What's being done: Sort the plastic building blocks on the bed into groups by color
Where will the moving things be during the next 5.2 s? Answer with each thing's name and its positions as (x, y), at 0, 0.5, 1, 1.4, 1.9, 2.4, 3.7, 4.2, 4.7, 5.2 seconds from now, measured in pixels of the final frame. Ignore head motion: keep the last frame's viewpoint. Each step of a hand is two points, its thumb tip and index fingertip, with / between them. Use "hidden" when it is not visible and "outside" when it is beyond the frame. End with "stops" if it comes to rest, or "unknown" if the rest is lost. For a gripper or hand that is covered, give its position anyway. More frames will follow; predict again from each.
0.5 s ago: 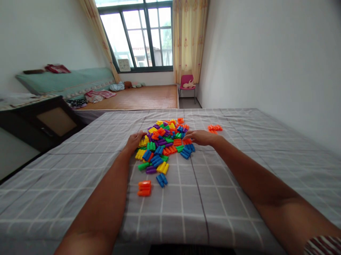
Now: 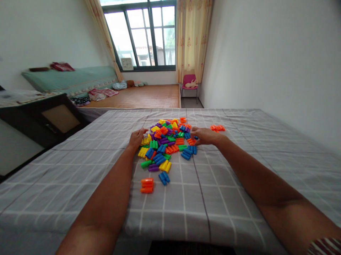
orange block: (192, 142) (197, 144) (227, 135) (223, 134) stops
blue block: (186, 154) (186, 154) (186, 154) (186, 154) (186, 154) (186, 154) (222, 145) (213, 148) (211, 141) (210, 121)
left hand: (145, 128)/(148, 130) (161, 137)/(162, 131) (162, 136)/(160, 130) (161, 140)/(161, 131) (165, 144)/(167, 134) (157, 132)/(157, 128) (144, 130)/(147, 127) (145, 131)/(148, 128) (145, 132)/(149, 130) (143, 133)/(147, 131)
right hand: (195, 145)/(192, 141) (196, 149)/(196, 141) (227, 131)/(232, 136) (226, 123)/(225, 123) (173, 138)/(171, 131) (190, 139)/(187, 135) (217, 146)/(216, 142) (210, 138)/(215, 139) (210, 142)/(207, 138) (209, 120)/(212, 121)

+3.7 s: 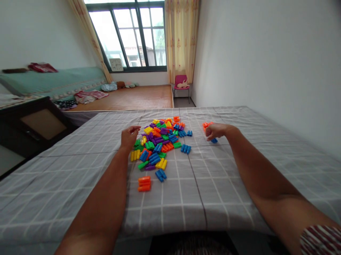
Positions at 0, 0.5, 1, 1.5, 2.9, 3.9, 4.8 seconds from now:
blue block: (214, 140) (206, 144) (203, 137) (202, 119) stops
blue block: (158, 147) (158, 147) (158, 147) (158, 147) (160, 151) (199, 112) (202, 117)
left hand: (138, 131)/(141, 128) (139, 131)/(142, 129) (140, 133)/(143, 131) (137, 134)/(141, 132) (139, 135)/(142, 132) stops
right hand: (209, 142)/(209, 138) (203, 134)/(207, 135) (203, 138)/(200, 134) (201, 118)/(204, 119) (160, 154)/(157, 149) (200, 115)/(196, 110) (203, 120)/(201, 116)

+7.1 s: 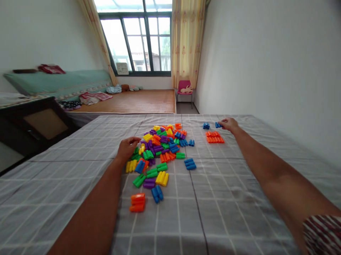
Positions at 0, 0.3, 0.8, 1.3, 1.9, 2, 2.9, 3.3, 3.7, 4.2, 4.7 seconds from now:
blue block: (140, 167) (140, 167) (140, 167) (140, 167) (156, 163) (172, 152) (211, 125) stops
left hand: (138, 142)/(141, 140) (138, 143)/(141, 141) (138, 143)/(141, 141) (137, 141)/(142, 139) (139, 140)/(144, 138) (140, 140)/(145, 138) (137, 143)/(141, 142) (155, 151)/(156, 149) (144, 146)/(146, 146) (138, 144)/(142, 143) (137, 143)/(142, 141)

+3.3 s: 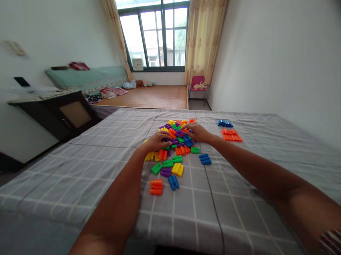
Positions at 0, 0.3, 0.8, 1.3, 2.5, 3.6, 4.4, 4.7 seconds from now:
left hand: (170, 143)/(171, 141) (160, 137)/(162, 137) (154, 135)/(158, 135) (154, 134)/(158, 132) (172, 144)/(174, 142) (172, 148)/(173, 143) (169, 139)/(170, 135) (165, 138)/(169, 135)
right hand: (186, 132)/(182, 130) (173, 137)/(167, 134) (185, 127)/(182, 125) (181, 132)/(180, 129) (181, 143)/(174, 140) (241, 127)/(243, 132) (188, 136)/(185, 135) (188, 124)/(185, 123)

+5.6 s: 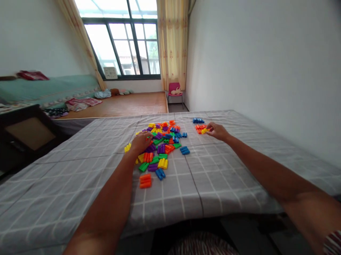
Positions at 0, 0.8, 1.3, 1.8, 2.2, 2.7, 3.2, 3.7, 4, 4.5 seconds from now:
yellow block: (205, 130) (206, 140) stops
yellow block: hidden hidden hidden (152, 127) (152, 127) (152, 127) (152, 127) (150, 128) (155, 127) (212, 134)
yellow block: hidden hidden hidden (134, 149) (136, 145) (158, 151) (166, 149) stops
left hand: (153, 138)/(154, 138) (136, 140)/(138, 139) (132, 142)/(133, 143) (131, 144)/(134, 143) (136, 149)/(137, 142) (154, 151)/(154, 148) (138, 141)/(139, 141) (134, 143)/(136, 136) (136, 145)/(140, 141) (136, 144)/(138, 141)
right hand: (205, 134)/(206, 131) (207, 144)/(203, 138) (189, 134)/(186, 132) (168, 151)/(162, 148) (170, 148)/(165, 146) (162, 152)/(160, 147) (161, 132)/(159, 131) (149, 131)/(149, 126) (156, 131)/(153, 125) (211, 135)/(210, 132)

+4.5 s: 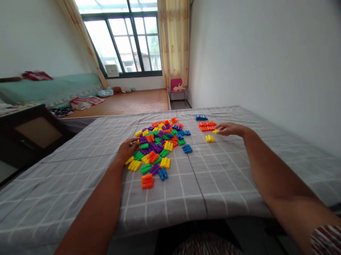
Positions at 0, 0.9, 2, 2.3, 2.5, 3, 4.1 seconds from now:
yellow block: (216, 131) (214, 137) (218, 139) stops
yellow block: (168, 146) (168, 146) (168, 146) (168, 146) (168, 147) (208, 132) hidden
right hand: (216, 132)/(214, 130) (213, 143)/(211, 135) (207, 138)/(205, 133) (174, 150)/(170, 143) (169, 153)/(163, 144) (210, 137)/(206, 131) (196, 147)/(198, 146)

